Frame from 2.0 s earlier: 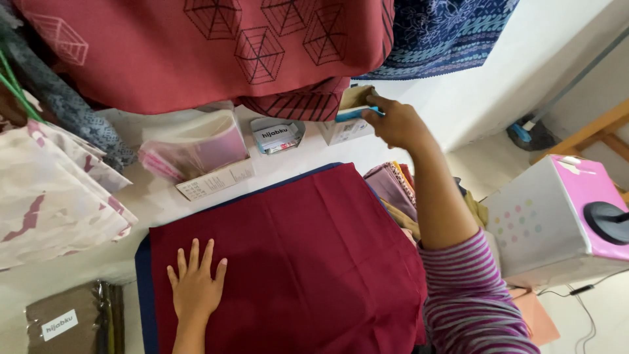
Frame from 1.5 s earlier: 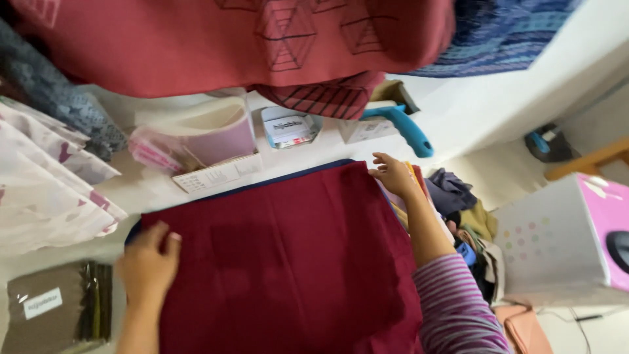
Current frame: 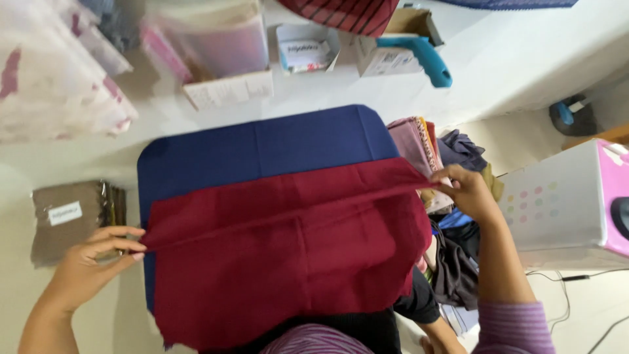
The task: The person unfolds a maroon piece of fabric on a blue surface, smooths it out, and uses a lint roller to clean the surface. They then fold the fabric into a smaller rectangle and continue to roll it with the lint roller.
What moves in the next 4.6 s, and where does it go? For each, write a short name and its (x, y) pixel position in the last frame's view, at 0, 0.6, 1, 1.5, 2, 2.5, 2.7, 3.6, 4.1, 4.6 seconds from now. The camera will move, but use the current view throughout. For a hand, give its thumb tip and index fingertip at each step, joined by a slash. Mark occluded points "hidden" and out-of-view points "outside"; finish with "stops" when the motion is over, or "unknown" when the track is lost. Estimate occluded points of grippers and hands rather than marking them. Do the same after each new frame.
maroon fabric: (290, 251) (297, 257) (296, 258) (294, 259) (298, 259) (284, 215) (279, 214) (283, 212) (289, 206) (299, 203)
left hand: (138, 257)/(146, 253) (155, 319)/(161, 316) (141, 304)/(157, 304) (166, 231)/(160, 226) (128, 219)/(129, 215) (125, 157)/(120, 159) (140, 157)/(133, 160) (209, 186)/(199, 165) (154, 250)/(155, 242) (198, 334)/(170, 318)
right hand: (434, 186)/(432, 181) (445, 237)/(439, 237) (445, 240)/(432, 234) (400, 179)/(399, 168) (431, 165)/(431, 164) (399, 105)/(403, 108) (381, 107)/(385, 111) (337, 149)/(341, 126) (301, 239)/(293, 206) (240, 308)/(208, 288)

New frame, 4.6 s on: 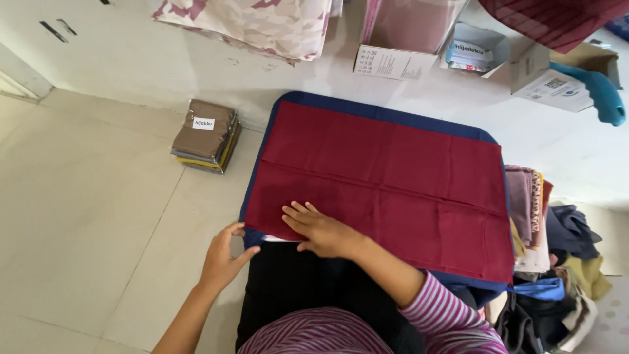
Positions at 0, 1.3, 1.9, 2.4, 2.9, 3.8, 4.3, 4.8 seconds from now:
maroon fabric: (381, 189) (368, 185) (373, 192) stops
blue-handled lint roller: (595, 85) (595, 85) (559, 65) (374, 157) (348, 146) (323, 133) (479, 165) (409, 151)
left hand: (258, 250)/(244, 226) (294, 189)/(285, 163) (305, 162)/(296, 139) (295, 155)/(289, 138) (296, 155)/(283, 140) (298, 156)/(283, 138) (298, 156)/(283, 140) (302, 126)/(296, 110)
right hand: (299, 247)/(283, 217) (455, 236)/(473, 215) (564, 78)/(597, 66) (400, 168)/(397, 150) (364, 150)/(358, 139) (338, 136)/(334, 123) (493, 173)/(493, 157) (428, 159)/(429, 145)

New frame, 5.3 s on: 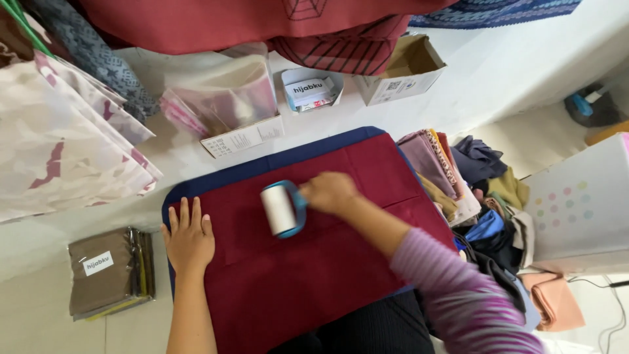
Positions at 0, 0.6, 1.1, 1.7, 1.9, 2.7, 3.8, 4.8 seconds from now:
maroon fabric: (310, 241) (310, 241) (310, 241) (310, 241) (310, 241) (310, 241) (310, 241) (295, 247)
blue-handled lint roller: (289, 206) (425, 181) (245, 204) (409, 166) (400, 162) (471, 147) (419, 81) (419, 81)
left hand: (204, 216)/(196, 201) (205, 216)/(197, 200) (201, 218)/(193, 199) (201, 217)/(193, 199) (203, 218)/(195, 199) (201, 218)/(191, 201) (151, 296)/(152, 293) outside
right hand: (306, 192)/(317, 198) (438, 163)/(454, 178) (259, 183)/(273, 191) (431, 153)/(441, 171) (405, 145)/(417, 163) (498, 150)/(485, 182) (462, 194)/(456, 200) (451, 263)/(442, 244)

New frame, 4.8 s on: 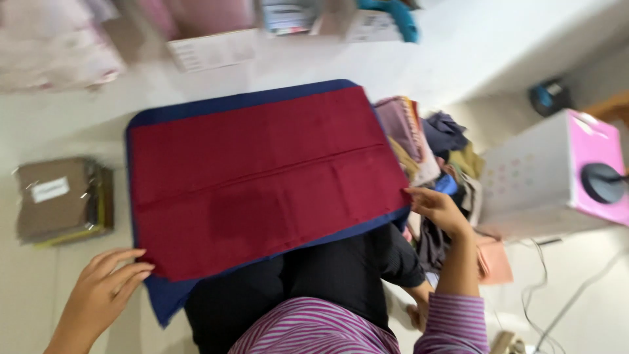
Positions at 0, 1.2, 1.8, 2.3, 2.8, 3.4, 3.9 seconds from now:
maroon fabric: (267, 182) (274, 156) (267, 145) (263, 146) (260, 141) (265, 145) (255, 144)
left hand: (144, 276)/(151, 268) (132, 168)/(134, 164) (132, 132)/(115, 127) (144, 143)/(122, 138) (154, 152)/(140, 136) (205, 168)/(185, 145) (162, 163)/(139, 148)
right hand: (410, 206)/(404, 190) (343, 210)/(346, 198) (362, 107)/(365, 103) (357, 108)/(366, 93) (346, 102)/(352, 95) (324, 130)/(322, 107) (333, 113)/(338, 89)

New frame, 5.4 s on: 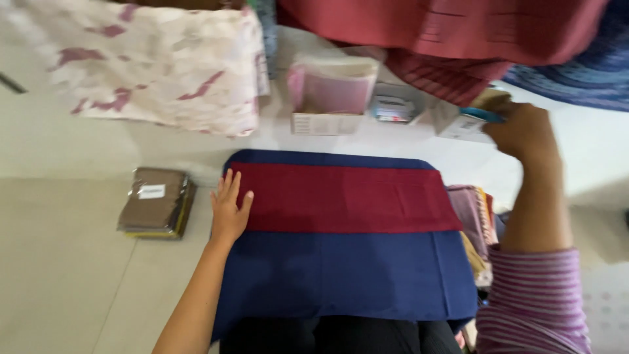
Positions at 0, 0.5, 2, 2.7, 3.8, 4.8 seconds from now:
blue-handled lint roller: (482, 115) (354, 202) (438, 214) (348, 189) (392, 209) (431, 177)
left hand: (249, 195)/(238, 174) (223, 185)/(219, 184) (261, 202)/(252, 180) (258, 201)/(249, 177) (337, 216)/(333, 192) (334, 214)/(334, 192)
right hand: (491, 129)/(490, 111) (385, 222)/(380, 199) (456, 222)/(451, 209) (365, 196)/(358, 185) (384, 235)/(393, 216) (428, 196)/(436, 182)

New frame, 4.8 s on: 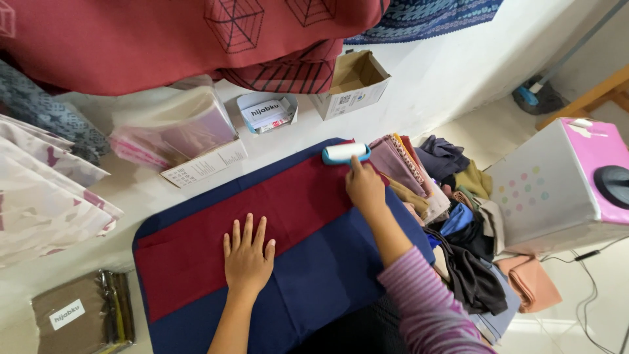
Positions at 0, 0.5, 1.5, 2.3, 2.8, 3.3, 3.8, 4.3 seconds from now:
maroon fabric: (254, 224) (254, 224) (256, 227) (215, 246) (206, 249) (210, 246) (212, 246) (218, 245)
blue-handled lint roller: (347, 154) (391, 70) (372, 90) stops
left hand: (272, 240)/(263, 217) (271, 241)/(262, 218) (270, 242)/(261, 221) (123, 269)/(165, 251) (166, 259)/(148, 244) (154, 261)/(135, 239) (222, 248)/(211, 226) (224, 255)/(202, 230)
right hand: (352, 173)/(354, 156) (410, 99)/(408, 73) (360, 190)/(364, 199) (200, 293)/(197, 278) (269, 258)/(256, 232) (289, 253)/(265, 232) (228, 224)/(228, 201) (265, 222)/(259, 207)

